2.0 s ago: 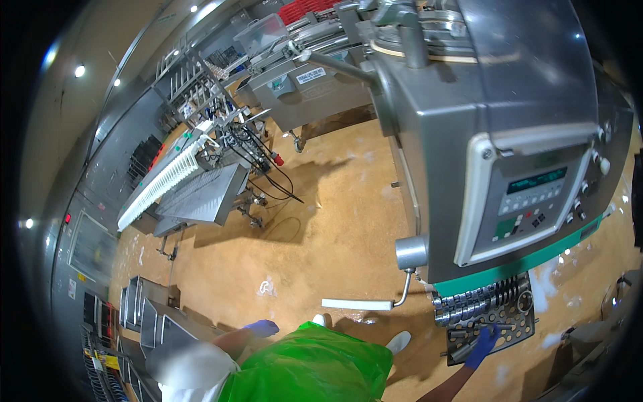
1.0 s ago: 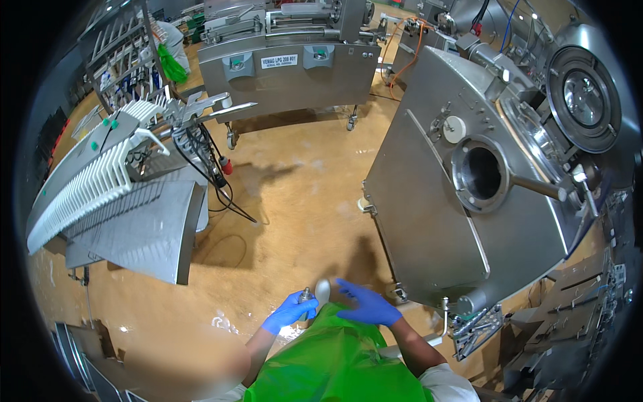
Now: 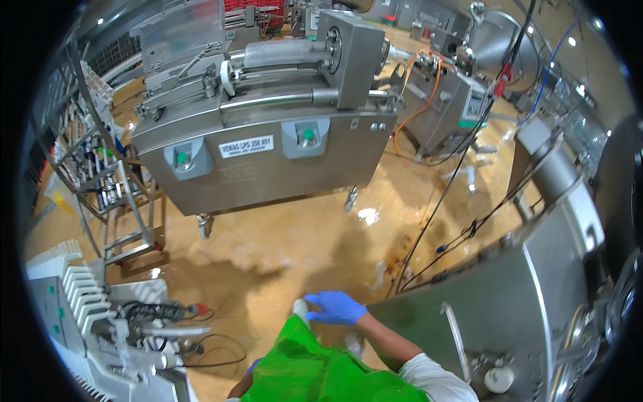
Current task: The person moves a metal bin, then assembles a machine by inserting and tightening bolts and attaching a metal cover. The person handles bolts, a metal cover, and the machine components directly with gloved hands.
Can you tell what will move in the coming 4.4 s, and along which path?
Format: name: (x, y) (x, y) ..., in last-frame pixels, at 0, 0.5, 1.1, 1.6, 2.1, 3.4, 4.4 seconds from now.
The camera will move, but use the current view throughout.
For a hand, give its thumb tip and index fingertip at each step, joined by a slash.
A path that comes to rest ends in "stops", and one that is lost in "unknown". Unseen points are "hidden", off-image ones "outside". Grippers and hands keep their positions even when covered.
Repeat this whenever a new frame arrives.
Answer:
hexagonal steel spindle bolt: (288, 330) (285, 256) (403, 127) (438, 72) (412, 51) (353, 13) hidden
thick round hinged steel cover: (383, 55) (383, 55) (383, 55) (383, 55) (383, 55) (383, 55) (395, 65)
left hand: (269, 367)/(263, 369) (291, 260)/(286, 263) (405, 125)/(402, 123) (395, 96)/(394, 94) (392, 93)/(391, 95) (394, 86)/(392, 87) (396, 105)/(393, 109)
right hand: (308, 315)/(309, 299) (357, 223)/(362, 217) (405, 133)/(404, 129) (437, 75)/(430, 73) (411, 56)/(407, 52) (358, 21)/(352, 14) (404, 78)/(401, 69)

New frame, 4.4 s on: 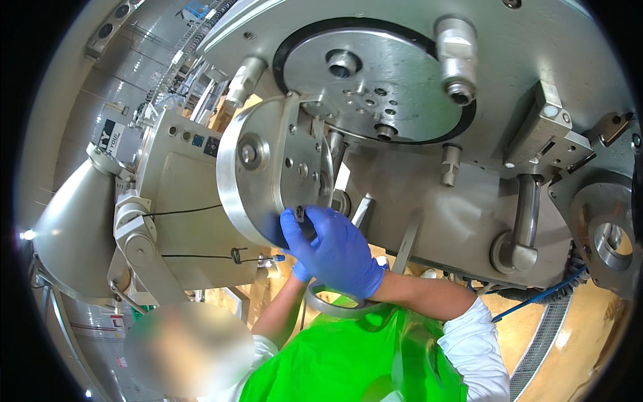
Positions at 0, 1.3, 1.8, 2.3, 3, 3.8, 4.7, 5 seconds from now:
thick round hinged steel cover: (273, 173) (259, 176) stops
steel sleeve nut: hidden (324, 237) (310, 234) (298, 230) (286, 227) (295, 231) stops
steel sleeve nut: (322, 245) (322, 245) (308, 235) (294, 230) (291, 233) (283, 256) (282, 260) (284, 264)
steel sleeve nut: (330, 248) (330, 248) (330, 248) (322, 244) (286, 232) (266, 255) (263, 263) (265, 268)
left hand: (332, 236)/(333, 228) (321, 254)/(336, 226) (307, 252)/(324, 234) (294, 243)/(309, 233) (283, 239)/(297, 230) (288, 245)/(307, 225) (291, 247)/(309, 233) (291, 244)/(308, 233)
right hand: (299, 243)/(285, 216) (384, 271)/(381, 254) (398, 331)/(406, 321) (354, 253)/(353, 236) (312, 239)/(315, 226) (288, 261)/(303, 248) (281, 256)/(300, 249) (282, 261)/(301, 252)

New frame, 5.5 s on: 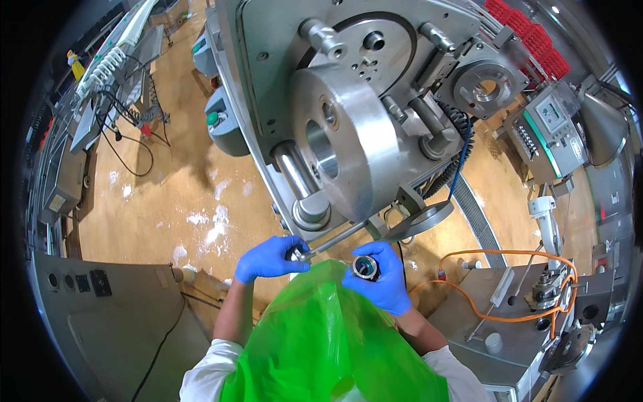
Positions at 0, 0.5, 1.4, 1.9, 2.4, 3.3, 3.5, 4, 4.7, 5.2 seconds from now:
steel sleeve nut: (296, 255) (295, 266) (307, 260) (301, 257) (304, 260) (300, 261) (299, 259) (299, 256) (302, 258) (342, 236)
steel sleeve nut: (365, 267) (467, 225) (433, 174) (432, 159) (425, 162) (424, 158) stops
steel sleeve nut: (410, 262) (463, 240) (446, 195) (437, 175) (430, 177) (429, 177) stops
left hand: (306, 270)/(306, 253) (307, 277)/(302, 259) (316, 270)/(306, 256) (313, 271)/(299, 246) (315, 272)/(304, 250) (312, 272)/(302, 255) (309, 273)/(299, 248) (313, 271)/(298, 245) (312, 272)/(303, 243) (352, 250)/(342, 220)
right hand: (344, 281)/(356, 253) (452, 244)/(447, 206) (422, 197)/(409, 164) (431, 156)/(413, 145) (425, 158)/(410, 152) (430, 147)/(404, 144) (429, 146)/(403, 144) (429, 149)/(405, 144) (433, 147)/(409, 143) (411, 160)/(411, 144)

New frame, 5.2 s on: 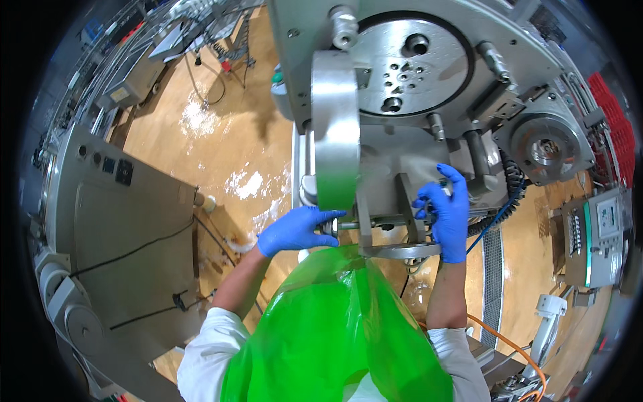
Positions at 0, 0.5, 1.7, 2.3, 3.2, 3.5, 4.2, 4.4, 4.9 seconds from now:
steel sleeve nut: (445, 188) (432, 59) (418, 49) stops
steel sleeve nut: (430, 209) hidden hidden (407, 158) (395, 108) stops
left hand: (334, 245)/(341, 213) (339, 231)/(338, 211) (305, 195)/(307, 191) (330, 214)/(333, 213) (333, 217)/(335, 212) (331, 218)/(334, 215) (333, 218)/(335, 213) (333, 219)/(332, 214) (333, 221)/(329, 218)
right hand: (428, 184)/(438, 170) (406, 64)/(438, 55) (408, 71)/(433, 37) (409, 175)/(404, 136) (388, 118)/(405, 104) (385, 116)/(402, 110) (389, 120)/(393, 103) (401, 118)/(389, 105) (400, 119)/(400, 102)

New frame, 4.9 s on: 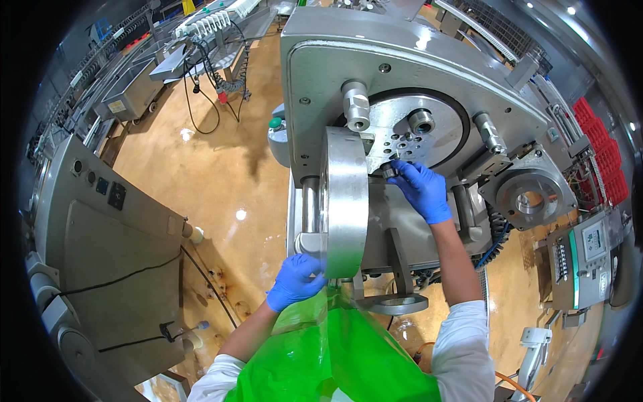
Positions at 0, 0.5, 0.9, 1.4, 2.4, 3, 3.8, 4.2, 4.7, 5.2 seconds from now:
thick round hinged steel cover: (346, 202) (346, 202) (346, 202) (346, 202) (346, 202) (346, 202) (349, 206) (402, 172) (402, 152) (408, 158)
left hand: (327, 274)/(323, 271) (328, 272)/(329, 268) (326, 271)/(328, 267) (326, 271)/(326, 268) (327, 274)/(328, 270) (328, 274)/(328, 271) (334, 273)/(331, 264) (418, 244)/(423, 223) (405, 208)/(405, 172) (366, 193)/(363, 157)
right hand: (394, 180)/(395, 164) (385, 177)/(392, 172) (389, 178)/(388, 177) (401, 174)/(384, 175) (383, 180)/(397, 170) (380, 177)/(396, 171) (390, 211)/(408, 182) (438, 208)/(453, 181) (440, 168)/(451, 152) (461, 166)/(466, 160)

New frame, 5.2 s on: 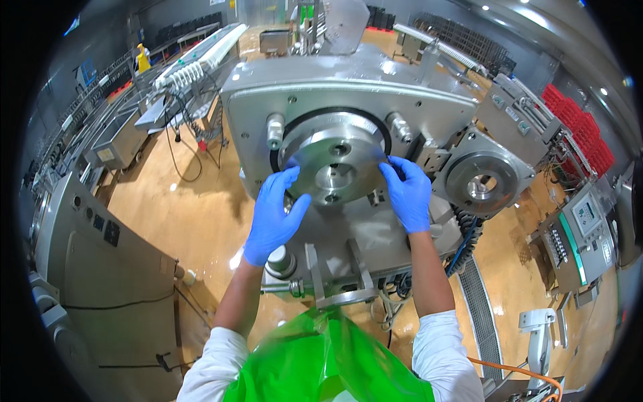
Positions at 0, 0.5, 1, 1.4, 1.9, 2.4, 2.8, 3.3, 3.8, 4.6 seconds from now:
hexagonal steel spindle bolt: (428, 62) (429, 59) (372, 177) (345, 186) (342, 186) (348, 192) (344, 184) (345, 191) (350, 181) (350, 181)
left hand: (304, 201)/(296, 172) (298, 233)/(288, 198) (282, 253)/(284, 243) (286, 252)/(293, 243) (286, 257)/(295, 250) stops
right hand: (387, 164)/(393, 159) (412, 63)/(435, 62) (356, 192)/(376, 171) (340, 195)/(356, 182) (345, 191)/(352, 181) (341, 182)/(347, 182) (341, 190)/(351, 171) (341, 181)/(346, 185) (340, 180)/(355, 178) (339, 178)/(346, 182)

